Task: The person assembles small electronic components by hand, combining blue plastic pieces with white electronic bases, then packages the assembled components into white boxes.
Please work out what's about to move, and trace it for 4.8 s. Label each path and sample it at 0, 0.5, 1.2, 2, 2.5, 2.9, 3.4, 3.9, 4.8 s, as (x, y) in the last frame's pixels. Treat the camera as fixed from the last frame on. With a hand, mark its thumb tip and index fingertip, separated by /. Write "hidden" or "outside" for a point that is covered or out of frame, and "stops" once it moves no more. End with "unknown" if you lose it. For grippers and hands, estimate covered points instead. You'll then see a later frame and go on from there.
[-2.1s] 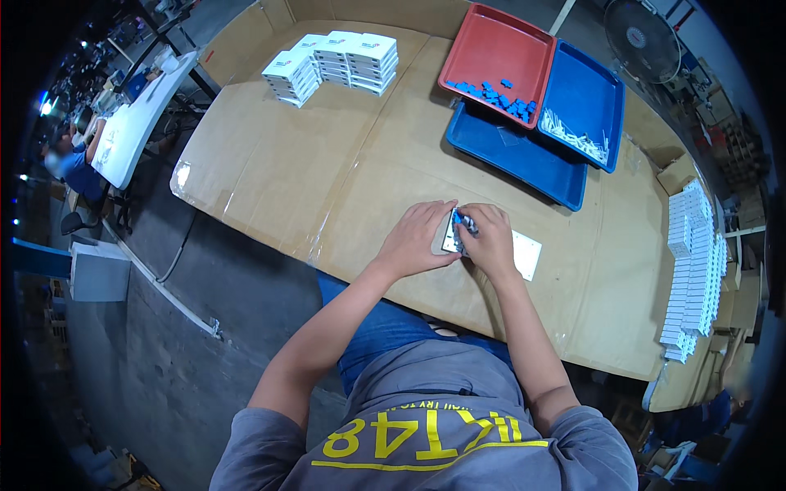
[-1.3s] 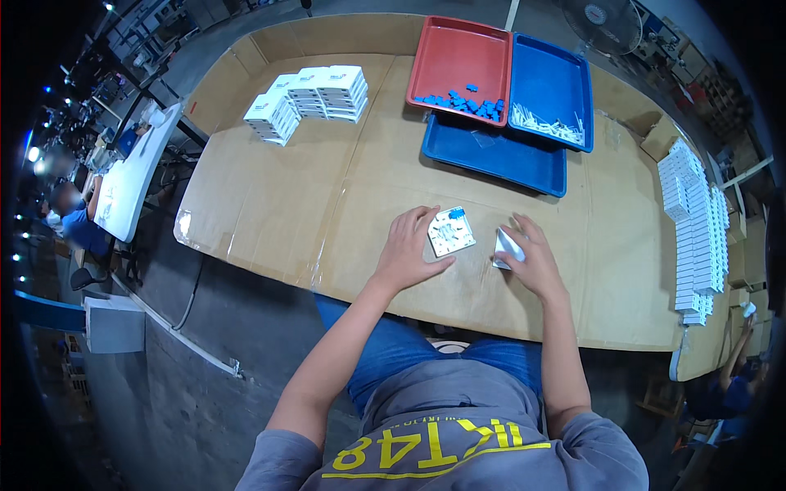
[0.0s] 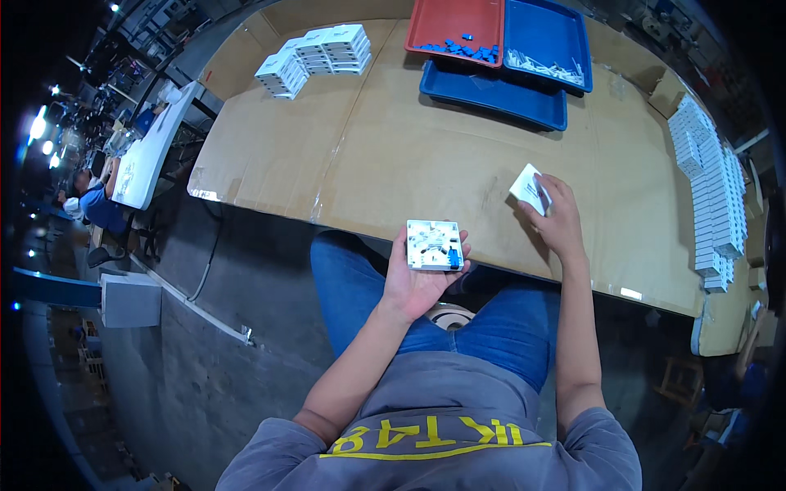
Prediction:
white square base with blue connector: (434, 245) (434, 250) (452, 263) (460, 275) (460, 282) (461, 284) stops
white square lid with logo: (531, 190) (613, 193) (529, 229) (463, 249) (459, 261) (460, 266) stops
left hand: (405, 226)/(453, 225) (409, 232)/(453, 230) (426, 239)/(469, 242) (435, 249)/(472, 247) (435, 250)/(472, 250) (436, 252)/(475, 250) (443, 252)/(477, 255) stops
right hand: (524, 207)/(537, 179) (639, 202)/(616, 165) (557, 215)/(521, 197) (471, 259)/(459, 239) (459, 265)/(451, 248) (461, 263)/(450, 251) (464, 257)/(452, 258) stops

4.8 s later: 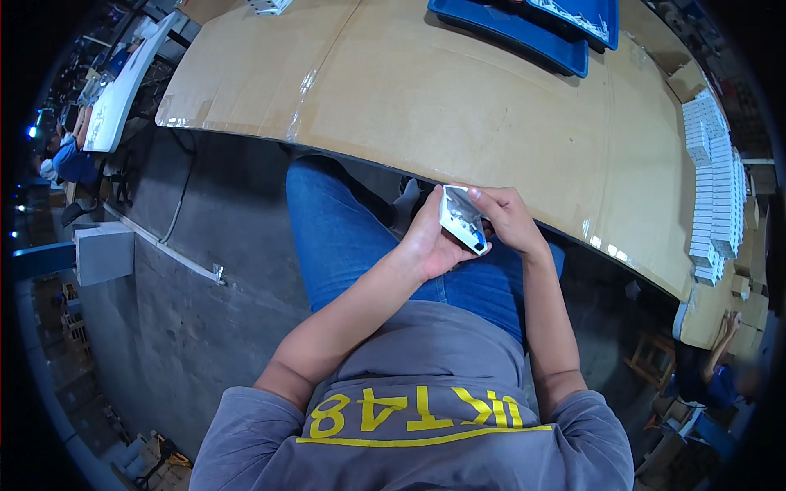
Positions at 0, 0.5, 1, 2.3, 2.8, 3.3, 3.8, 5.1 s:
white square base with blue connector: (461, 226) (463, 225) (460, 226) (482, 214) (459, 185) (485, 200) (481, 210) (469, 233)
white square lid with logo: (463, 205) (466, 204) (465, 209) (482, 232) (460, 190) (481, 215) (480, 222) (468, 245)
left hand: (441, 185)/(477, 195) (442, 182)/(481, 193) (440, 184)/(476, 196) (474, 236)/(481, 199) (440, 179)/(452, 160) (471, 212)/(467, 168) (472, 233)/(472, 195) (470, 253)/(472, 215)
right hand: (467, 192)/(453, 197) (475, 198)/(460, 189) (466, 203)/(453, 192) (504, 233)/(505, 200) (473, 218)/(477, 187) (476, 218)/(493, 186) (490, 232)/(496, 200) (484, 255)/(490, 218)

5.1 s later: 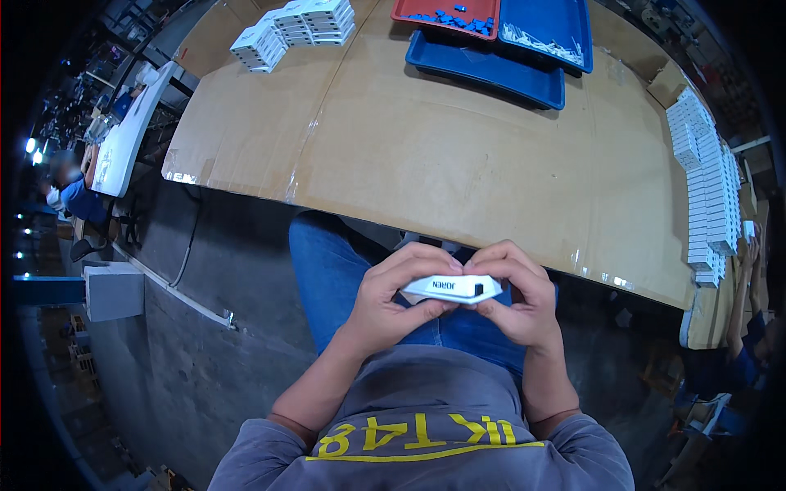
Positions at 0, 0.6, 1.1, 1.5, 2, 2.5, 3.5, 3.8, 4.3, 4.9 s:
white square base with blue connector: (451, 287) (449, 296) (453, 275) (453, 265) (450, 255) (448, 255) (456, 238) (454, 248) (461, 253) (440, 234)
white square lid with logo: (451, 298) (449, 306) (452, 284) (452, 274) (449, 265) (447, 264) (456, 247) (455, 261) (462, 253) (495, 253)
left hand: (453, 305)/(452, 271) (449, 311)/(448, 282) (435, 294)/(434, 260) (438, 279)/(440, 256) (445, 276)/(439, 243) (447, 266)/(441, 247) (442, 243)/(436, 221) (441, 258)/(438, 238) (429, 240)/(441, 218) (427, 236)/(419, 212)
right hand: (467, 305)/(468, 273) (465, 313)/(466, 281) (465, 294)/(473, 261) (457, 279)/(460, 258) (458, 279)/(468, 239) (458, 263)/(457, 243) (466, 251)/(469, 232) (465, 264)/(471, 240) (478, 239)/(469, 222) (474, 247)/(456, 253)

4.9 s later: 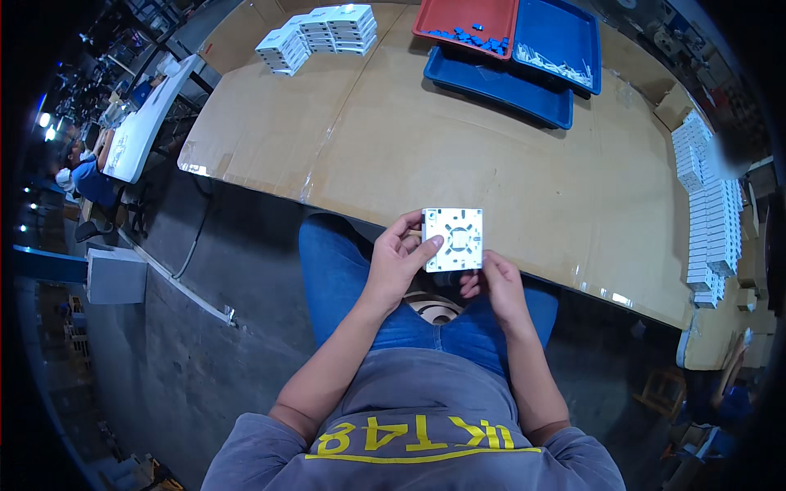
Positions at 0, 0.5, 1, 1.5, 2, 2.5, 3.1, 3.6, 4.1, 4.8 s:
white square base with blue connector: (452, 239) (527, 256) (665, 316) (728, 311) (731, 274) (724, 266) hidden hidden hidden hidden
white square lid with logo: (504, 261) (532, 263) (667, 314) (730, 310) hidden hidden hidden hidden hidden hidden
left hand: (439, 240)/(432, 217) (522, 273)/(525, 231) (603, 303)/(611, 284) (625, 315)/(640, 297) (622, 318)/(635, 296) (620, 314)/(631, 293) (632, 315)/(636, 294) (605, 263)/(610, 252) (324, 118)/(321, 111) (317, 121)/(300, 117)
right hand: (483, 255)/(465, 260) (511, 292)/(554, 237) (678, 336)/(676, 316) (729, 316)/(727, 314) (738, 273)/(733, 276) (729, 260)/(725, 263) (697, 288)/(698, 285) (613, 303)/(622, 287) (542, 91)/(540, 71) (331, 25)/(329, 4)

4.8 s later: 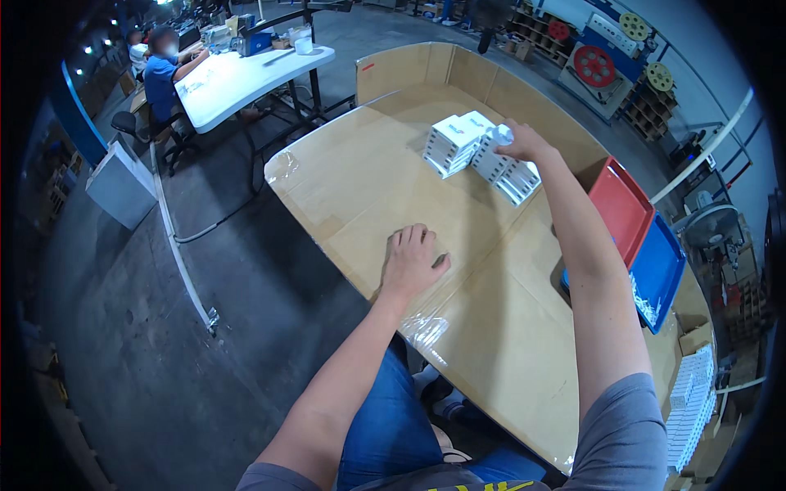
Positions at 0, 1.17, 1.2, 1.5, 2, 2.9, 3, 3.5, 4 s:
white square plastic box: (507, 140) (610, 337) (599, 349) (535, 423) (526, 441) (531, 452) (530, 451) (528, 449) (513, 435)
left hand: (445, 256)/(431, 239) (452, 260)/(447, 238) (459, 266)/(455, 246) (545, 407)/(536, 417) (527, 422)/(531, 427) (531, 441)/(534, 444) (530, 441)/(533, 444) (527, 439)/(532, 440) (519, 434)/(515, 401)
right hand: (497, 151)/(503, 125) (593, 350)/(618, 332) (582, 366)/(609, 344) (529, 436)/(555, 415) (508, 455)/(541, 424) (522, 475)/(540, 434) (522, 476)/(539, 435) (523, 474)/(538, 433) (509, 449)/(522, 426)

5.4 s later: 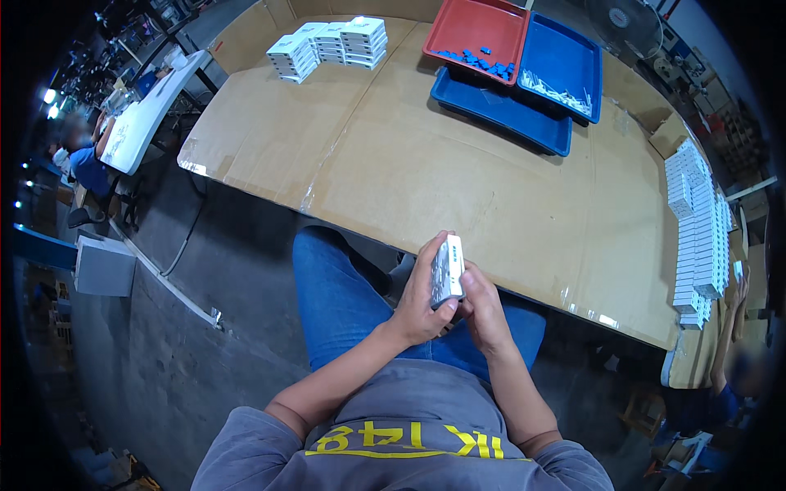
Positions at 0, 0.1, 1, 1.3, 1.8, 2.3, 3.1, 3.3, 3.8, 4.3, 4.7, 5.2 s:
white square plastic box: (447, 270) (444, 271) (434, 286) (444, 265) (443, 281) (449, 283) (435, 256) (435, 256) (434, 260) (435, 257) (455, 264) (435, 259)
left hand: (460, 301)/(439, 233) (461, 300)/(435, 230) (426, 309)/(433, 248) (448, 302)/(431, 228) (424, 254)/(453, 257) (435, 257)/(461, 266) (431, 249)/(439, 238) (436, 254)/(440, 239) (432, 256)/(443, 251) (436, 254)/(438, 236) (456, 299)/(445, 226) (422, 265)/(430, 220)
right hand: (463, 273)/(451, 256) (449, 281)/(445, 259) (441, 290)/(439, 259) (457, 273)/(446, 254) (432, 309)/(446, 255) (434, 312)/(454, 260) (445, 286)/(450, 251) (446, 285)/(448, 256) (447, 283)/(447, 261) (462, 267)/(454, 252) (461, 270)/(458, 250) (431, 290)/(447, 254)

